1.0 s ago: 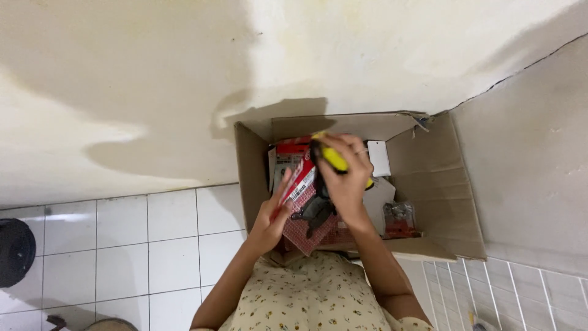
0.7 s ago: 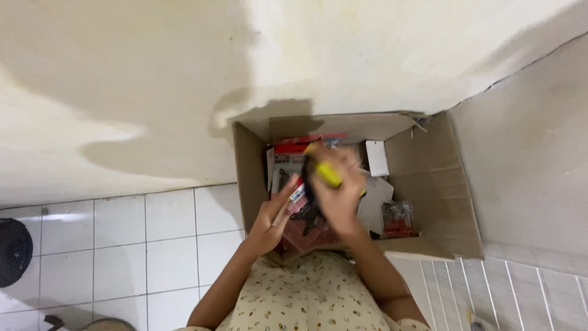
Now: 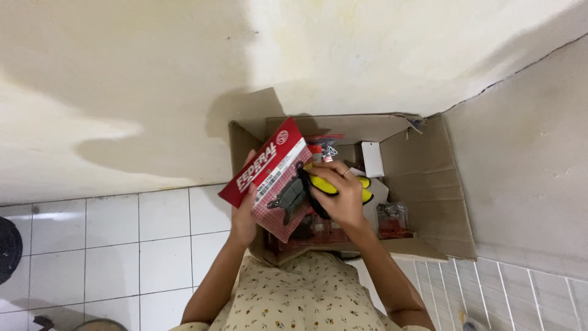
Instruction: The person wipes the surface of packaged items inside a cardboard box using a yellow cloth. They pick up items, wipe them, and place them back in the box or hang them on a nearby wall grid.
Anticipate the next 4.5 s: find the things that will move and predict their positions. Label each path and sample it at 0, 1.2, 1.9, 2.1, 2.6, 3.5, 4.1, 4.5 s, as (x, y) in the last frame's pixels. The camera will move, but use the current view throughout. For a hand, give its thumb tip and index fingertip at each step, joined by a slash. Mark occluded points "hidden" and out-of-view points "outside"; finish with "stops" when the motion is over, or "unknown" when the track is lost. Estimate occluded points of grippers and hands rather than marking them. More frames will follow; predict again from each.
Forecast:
red Federal Parts brake pad package: (277, 180) (296, 182) (299, 183) (298, 175) (290, 159) (270, 159) (261, 152) (260, 149)
yellow and black cloth: (334, 188) (312, 191) (303, 189) (305, 192) (299, 210) (318, 203) (339, 181) (327, 190)
left hand: (256, 180)/(254, 154) (252, 183)/(275, 166) (240, 196)/(275, 178) (247, 193)/(282, 175) (245, 167)/(263, 158) (222, 168)/(239, 154) (275, 186)/(268, 169) (270, 182)/(269, 172)
right hand: (312, 181)/(313, 166) (293, 183)/(292, 171) (273, 186)/(276, 172) (280, 186)/(283, 171) (276, 209)/(277, 198) (303, 202)/(325, 179) (326, 178)/(341, 161) (305, 188)/(307, 176)

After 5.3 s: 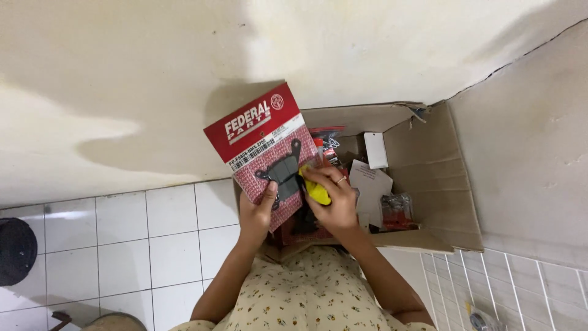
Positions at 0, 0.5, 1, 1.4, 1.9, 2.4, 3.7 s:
red Federal Parts brake pad package: (262, 155) (260, 153) (301, 177) (312, 185) (307, 190) (316, 188) (287, 175)
yellow and black cloth: (321, 189) (323, 195) (339, 179) (335, 171) (323, 172) (304, 182) (339, 175)
left hand: (275, 187)/(275, 183) (269, 183)/(270, 178) (293, 198)/(289, 204) (308, 210)/(305, 195) (302, 204)/(299, 187) (305, 218)/(309, 202) (286, 196)/(287, 186)
right hand: (313, 184)/(311, 170) (315, 191)/(316, 174) (323, 174)/(320, 163) (308, 166)/(306, 158) (297, 168)/(301, 156) (284, 177)/(288, 163) (317, 171)/(322, 156)

